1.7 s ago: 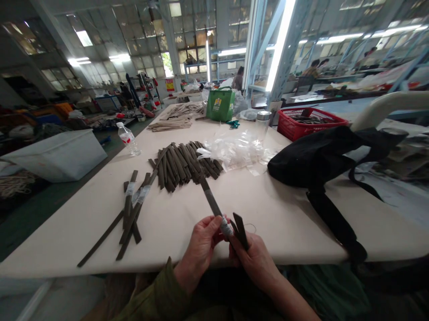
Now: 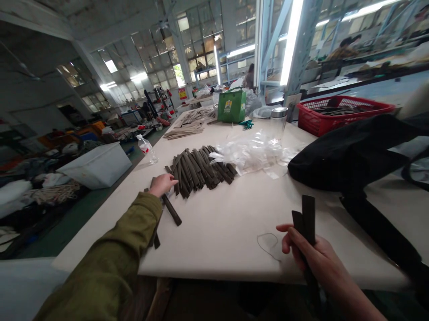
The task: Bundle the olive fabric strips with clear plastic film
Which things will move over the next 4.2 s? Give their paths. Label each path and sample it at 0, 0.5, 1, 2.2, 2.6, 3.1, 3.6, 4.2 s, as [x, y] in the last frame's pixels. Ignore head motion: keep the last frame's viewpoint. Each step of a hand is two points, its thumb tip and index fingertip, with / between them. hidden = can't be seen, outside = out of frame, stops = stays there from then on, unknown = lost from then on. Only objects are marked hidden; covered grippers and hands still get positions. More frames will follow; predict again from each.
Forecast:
bunch of olive fabric strips: [307, 245] [307, 245] [263, 234] [361, 248] [372, 259] [286, 247] [270, 221] [317, 295]
bunch of olive fabric strips: hidden hidden [239, 226] [336, 227] [347, 233] [274, 232] [253, 211] [289, 259]
olive fabric strip: hidden hidden hidden [323, 222] [333, 222] [264, 224] [241, 210] [268, 254]
clear plastic film sleeve: hidden hidden hidden [257, 169] [257, 188] [251, 232] [251, 255] [220, 207]
left hand: [177, 182]/[175, 181] [175, 177]/[174, 175] [240, 249]/[232, 226] [257, 175]/[257, 177] [257, 182]/[254, 186] [251, 223]/[249, 222] [255, 253]/[257, 257] [218, 204]/[220, 208]
right hand: [287, 228]/[277, 230] [289, 227]/[278, 230] [252, 206]/[242, 209] [328, 237]/[335, 258] [338, 235]/[325, 246] [267, 227]/[253, 228] [246, 220]/[243, 221] [284, 272]/[283, 289]

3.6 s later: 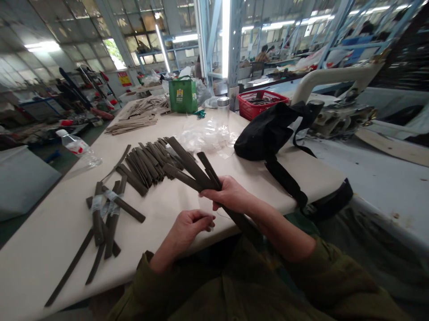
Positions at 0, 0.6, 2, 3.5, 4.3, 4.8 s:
bunch of olive fabric strips: [221, 189] [252, 228] [247, 223] [244, 207] [253, 202] [258, 199]
bunch of olive fabric strips: [208, 185] [236, 212] [233, 209] [234, 203] [244, 199] [249, 196]
olive fabric strip: [198, 186] [225, 215] [218, 206] [198, 203] [118, 217] [118, 217]
clear plastic film sleeve: [210, 220] [183, 190] [212, 200] [192, 196] [109, 202] [109, 202]
left hand: [213, 218]/[216, 221] [179, 188]/[181, 192] [219, 207]/[223, 211] [183, 192]/[187, 187] outside/[37, 286] unknown
right hand: [202, 194]/[201, 196] [233, 222]/[234, 235] [229, 220]/[233, 233] [225, 204]/[226, 210] unknown

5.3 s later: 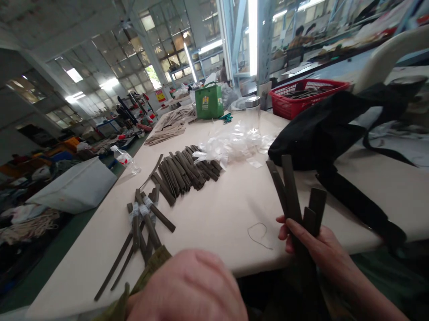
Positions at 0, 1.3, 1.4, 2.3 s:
bunch of olive fabric strips: [310, 232] [312, 234] [311, 234] [293, 226]
bunch of olive fabric strips: [296, 223] [296, 222] [296, 222] [276, 211]
clear plastic film sleeve: hidden [231, 172] [236, 182] [259, 222]
left hand: [210, 307]/[212, 295] [237, 186]/[232, 186] [239, 194]/[236, 191] [259, 222]/[260, 226]
right hand: [287, 219]/[277, 224] [290, 216]/[277, 224] [287, 216]/[277, 225] [270, 215]/[266, 221]

